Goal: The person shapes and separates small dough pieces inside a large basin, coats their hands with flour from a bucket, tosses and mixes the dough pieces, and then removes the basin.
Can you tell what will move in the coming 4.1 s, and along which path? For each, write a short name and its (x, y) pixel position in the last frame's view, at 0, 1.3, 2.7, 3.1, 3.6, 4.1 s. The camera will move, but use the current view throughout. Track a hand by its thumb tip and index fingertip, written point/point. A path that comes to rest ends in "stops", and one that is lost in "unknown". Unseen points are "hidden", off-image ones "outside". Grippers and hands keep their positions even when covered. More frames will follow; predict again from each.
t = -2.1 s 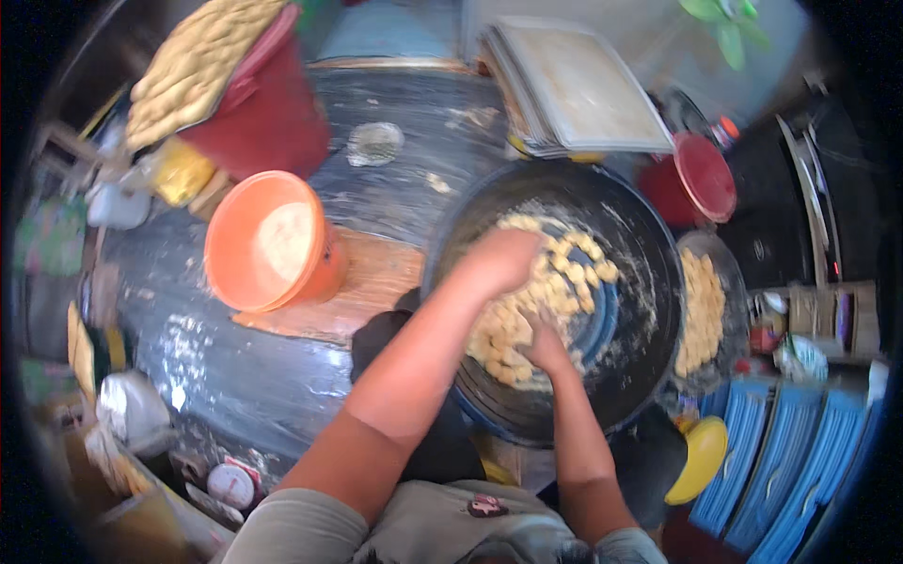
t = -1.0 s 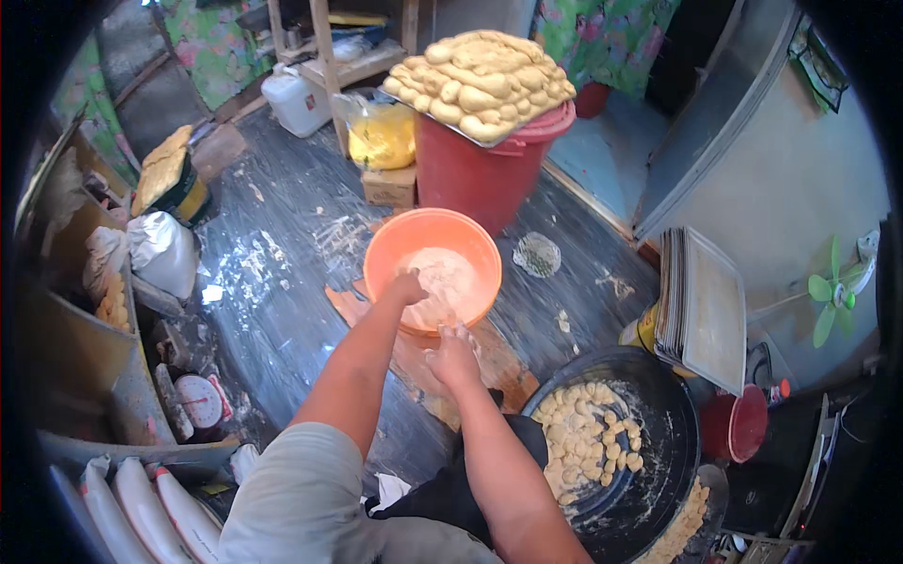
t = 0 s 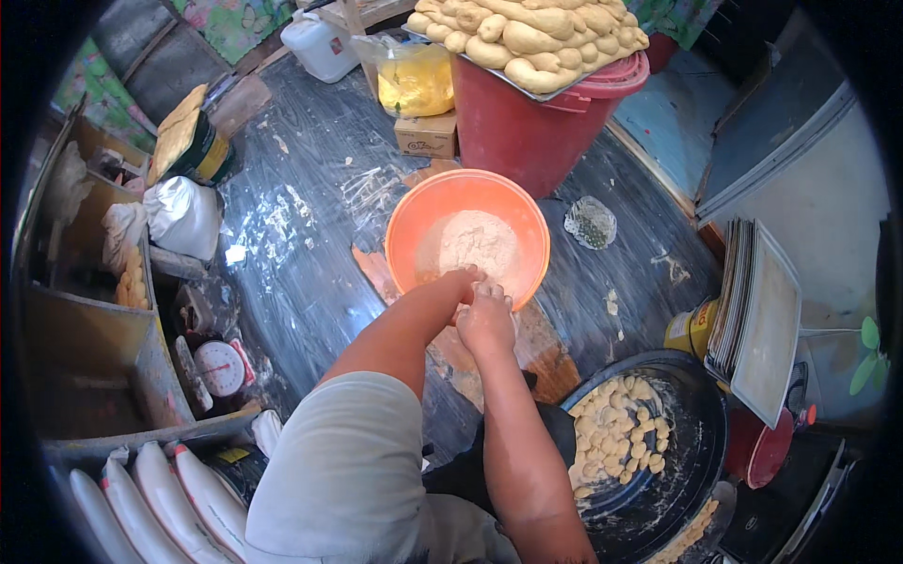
left hand: (483, 288)/(474, 280) (549, 327)/(536, 336) (634, 500)/(649, 480) (627, 486)/(639, 459) stops
right hand: (471, 309)/(481, 288) (539, 332)/(517, 320) (598, 513)/(602, 505) (590, 514)/(595, 502) (580, 514)/(586, 501) (582, 512)/(584, 502)

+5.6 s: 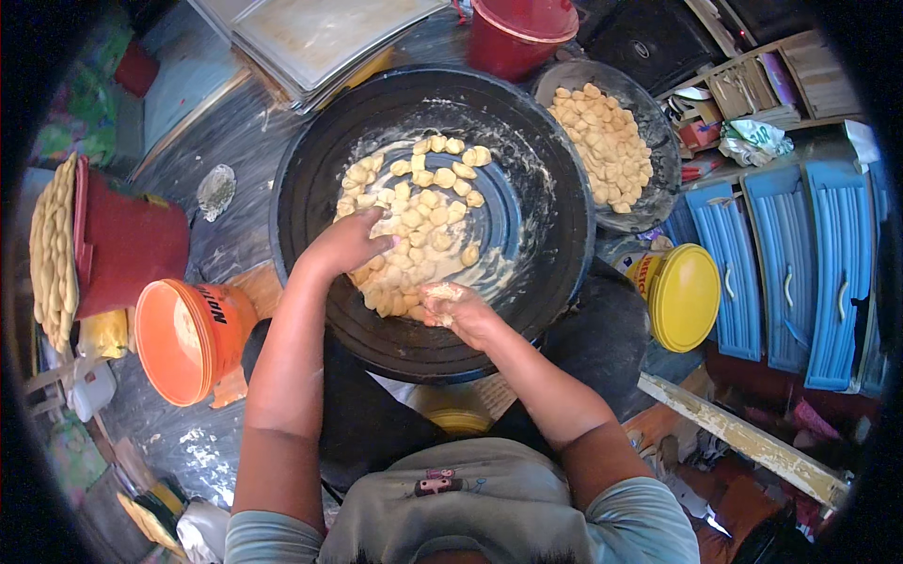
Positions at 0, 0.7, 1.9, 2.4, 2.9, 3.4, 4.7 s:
bunch of small dough pieces: (413, 226) (413, 226) (426, 218) (411, 234) (409, 238) (441, 258) (437, 266)
left hand: (396, 241)/(380, 219) (399, 237)/(386, 210) (374, 215)/(358, 223) (362, 221)/(341, 229) (397, 221)/(389, 222) (399, 258)/(385, 268) (408, 248)/(402, 256)
right hand: (430, 303)/(421, 291) (435, 310)/(427, 304) (502, 131)/(496, 132) (376, 263)/(379, 250) (400, 144)/(395, 149) (440, 303)/(437, 300) (430, 218)/(434, 191)

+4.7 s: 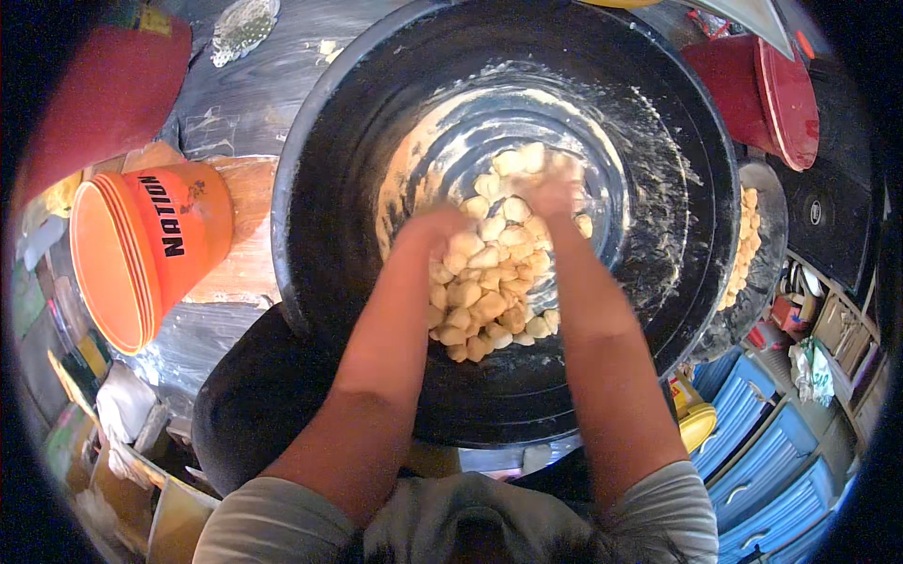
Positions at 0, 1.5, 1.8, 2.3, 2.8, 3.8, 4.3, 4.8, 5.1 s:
bunch of small dough pieces: (494, 261) (488, 291) (476, 299) (463, 295) (517, 280) (485, 262) (469, 246) (464, 270) (454, 274)
left hand: (478, 231)/(461, 226) (481, 254)/(466, 253) (471, 256)/(473, 267) (478, 286)/(455, 267) (569, 311)/(545, 265) (452, 241)/(446, 219) (415, 255)/(403, 248) (443, 268)/(417, 265) (444, 250)/(421, 245)
right hand: (520, 199)/(541, 168) (528, 292)/(503, 312) (515, 296)/(485, 306) (507, 295)/(465, 291) (570, 300)/(547, 273) (637, 286)/(637, 271) (550, 252)/(569, 252) (485, 324)/(487, 309) (548, 290)/(536, 299)

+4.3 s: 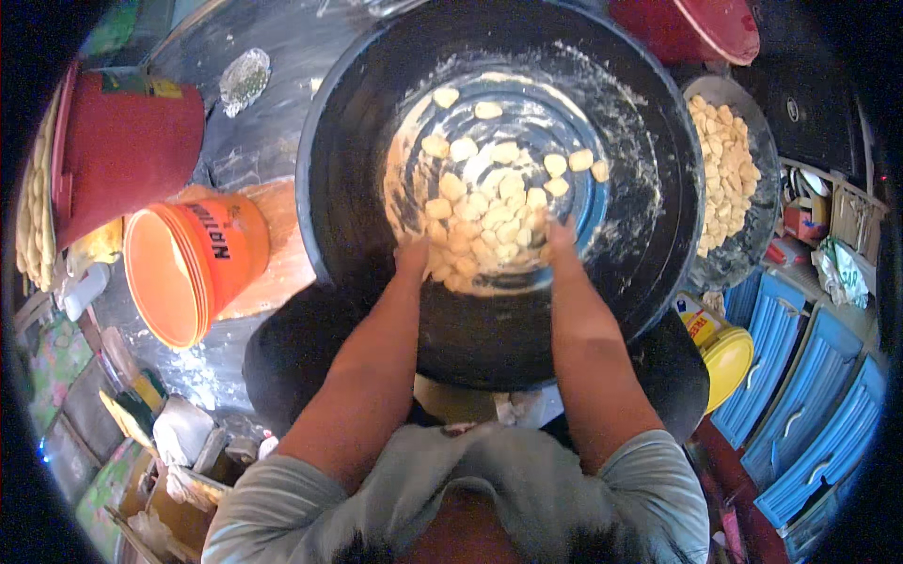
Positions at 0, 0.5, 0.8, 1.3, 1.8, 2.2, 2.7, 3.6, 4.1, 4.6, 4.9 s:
bunch of small dough pieces: (483, 226) (482, 247) (476, 254) (481, 256) (477, 251) (650, 241) (511, 197) (492, 213) (509, 243) (481, 255) (493, 258)
left hand: (439, 243)/(429, 240) (464, 248)/(444, 253) (462, 234)/(445, 235) (474, 238)/(460, 242) (483, 236)/(475, 238) (665, 256)/(662, 221) (491, 177)/(488, 173) (445, 201)/(425, 210) (457, 214)/(431, 220) (449, 210)/(436, 223) (453, 209)/(425, 210)
right hand: (555, 218)/(575, 218) (507, 290)/(508, 278) (562, 254)/(555, 267) (497, 257)/(489, 267) (486, 257)/(497, 247) (671, 244)/(654, 224) (697, 231)/(691, 220) (455, 138)/(473, 105) (529, 234)/(528, 223) (485, 230)/(496, 206) (537, 231)/(545, 218)

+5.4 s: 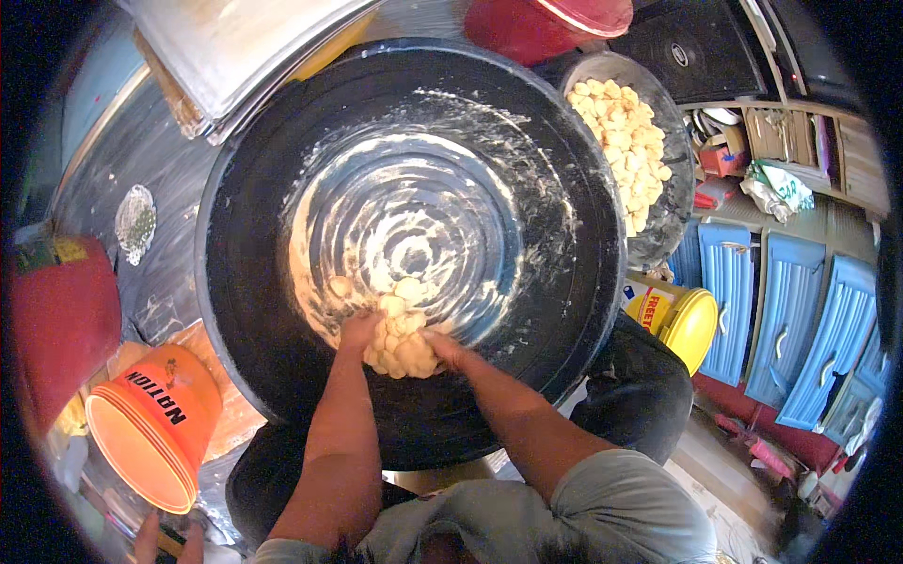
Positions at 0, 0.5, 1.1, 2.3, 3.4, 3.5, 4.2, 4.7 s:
bunch of small dough pieces: (401, 341) (403, 342) (673, 189) (620, 163) stops
left hand: (387, 316)/(374, 312) (395, 318)/(404, 323) (610, 282)/(599, 229) (393, 332)/(382, 330) (435, 371)/(429, 353) (446, 370)/(439, 353) (358, 428)/(360, 388) (337, 383)/(334, 326)
right hand: (421, 328)/(417, 331) (411, 333)/(397, 342) (703, 272)/(669, 248) (404, 358)/(404, 319) (467, 361)/(460, 349) (471, 360)/(464, 348) (541, 308)/(543, 279) (381, 378)/(382, 370)

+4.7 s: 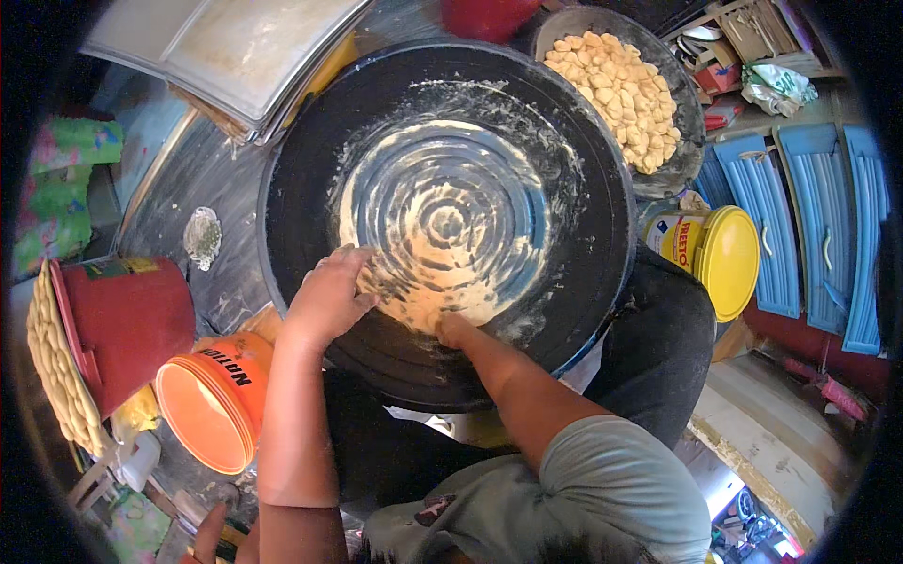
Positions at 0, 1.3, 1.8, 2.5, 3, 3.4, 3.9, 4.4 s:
large black plastic basin: (446, 224) (446, 224) (446, 224) (446, 224) (446, 224) (453, 220) (460, 191) (454, 238)
left hand: (372, 299)/(370, 251) (384, 280)/(394, 259) (394, 279)/(386, 242) (394, 283)/(386, 242) (386, 288)/(393, 261) (340, 262)/(329, 231) (210, 344)/(200, 335) (219, 418)/(212, 410)
right hand: (441, 341)/(442, 334) (632, 217)/(635, 195) (578, 254)/(568, 195) (577, 257)/(566, 202) (585, 254)/(575, 201) (631, 227)/(647, 187) (600, 259)/(613, 256) (647, 293)/(642, 297)

